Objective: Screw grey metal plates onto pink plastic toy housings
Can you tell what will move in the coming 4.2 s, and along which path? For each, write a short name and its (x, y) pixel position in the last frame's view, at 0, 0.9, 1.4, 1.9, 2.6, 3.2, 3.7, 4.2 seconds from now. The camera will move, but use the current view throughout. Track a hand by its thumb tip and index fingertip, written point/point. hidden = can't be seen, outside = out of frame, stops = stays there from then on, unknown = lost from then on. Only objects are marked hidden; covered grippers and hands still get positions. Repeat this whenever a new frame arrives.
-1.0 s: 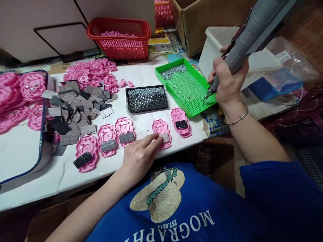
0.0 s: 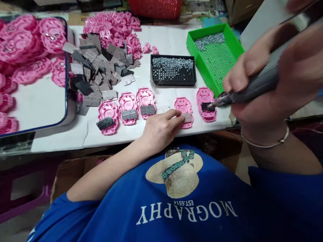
grey electric screwdriver: (270, 73) (237, 85) (239, 53) (241, 16) hidden outside outside (281, 73)
left hand: (183, 122)/(184, 119) (182, 123)/(187, 117) (184, 123)/(185, 119) (181, 123)/(184, 118) (182, 122)/(183, 119) (184, 122)/(186, 118) (185, 122)/(187, 118) (180, 137)/(187, 133)
right hand: (308, 32)/(259, 37) (199, 97)/(214, 74) unknown

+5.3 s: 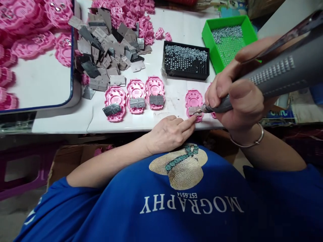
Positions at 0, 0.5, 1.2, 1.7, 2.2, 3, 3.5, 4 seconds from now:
grey electric screwdriver: (270, 75) (291, 54) hidden outside outside outside (313, 68) (311, 57)
left hand: (187, 130)/(194, 126) (189, 131)/(194, 125) (193, 130)/(195, 125) (190, 129)/(198, 126) (193, 123)/(191, 112) (179, 122)/(177, 117) (150, 105)/(153, 99) (160, 105)/(161, 103)
right hand: (226, 85)/(239, 57) (223, 88)/(230, 61) (236, 81)/(234, 48) unknown

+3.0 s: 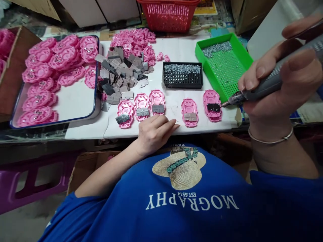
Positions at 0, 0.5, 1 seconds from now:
grey electric screwdriver: (280, 75) (262, 77) (258, 70)
left hand: (177, 126)/(175, 122) (153, 113)/(155, 108) (161, 113)/(162, 111)
right hand: (300, 53)/(293, 29) (286, 44)/(273, 27) (275, 39)/(271, 17)

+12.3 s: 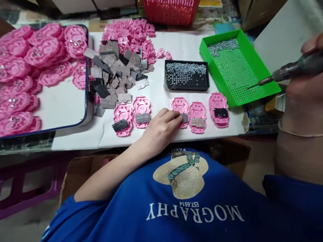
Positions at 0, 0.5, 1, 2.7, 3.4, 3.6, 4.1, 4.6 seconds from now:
grey electric screwdriver: hidden (228, 91) hidden (219, 90) outside outside outside (255, 83)
left hand: (178, 123)/(184, 119) (177, 122)/(181, 122) (177, 121)/(179, 123) (176, 120)/(178, 122) (182, 129)/(183, 120) (180, 128)/(185, 121) (182, 127)/(184, 118) (178, 122)/(180, 117)

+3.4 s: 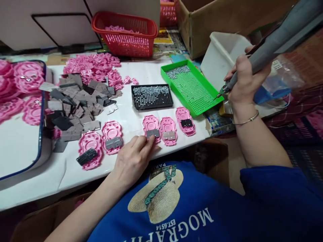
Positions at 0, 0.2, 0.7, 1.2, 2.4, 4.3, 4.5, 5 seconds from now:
grey electric screwdriver: (270, 47) (267, 47) (259, 52) (177, 110) (156, 97) hidden (181, 98) (138, 104)
left hand: (155, 146)/(154, 137) (153, 145)/(156, 138) (154, 145)/(155, 136) (150, 140)/(152, 135) (151, 140)/(152, 135) (155, 144)/(155, 134) (154, 144)/(155, 134) (152, 144)/(155, 134)
right hand: (239, 58)/(250, 53) (230, 63)/(243, 59) (230, 63)/(242, 59) (162, 106)/(168, 74) (133, 123)/(136, 102) unknown

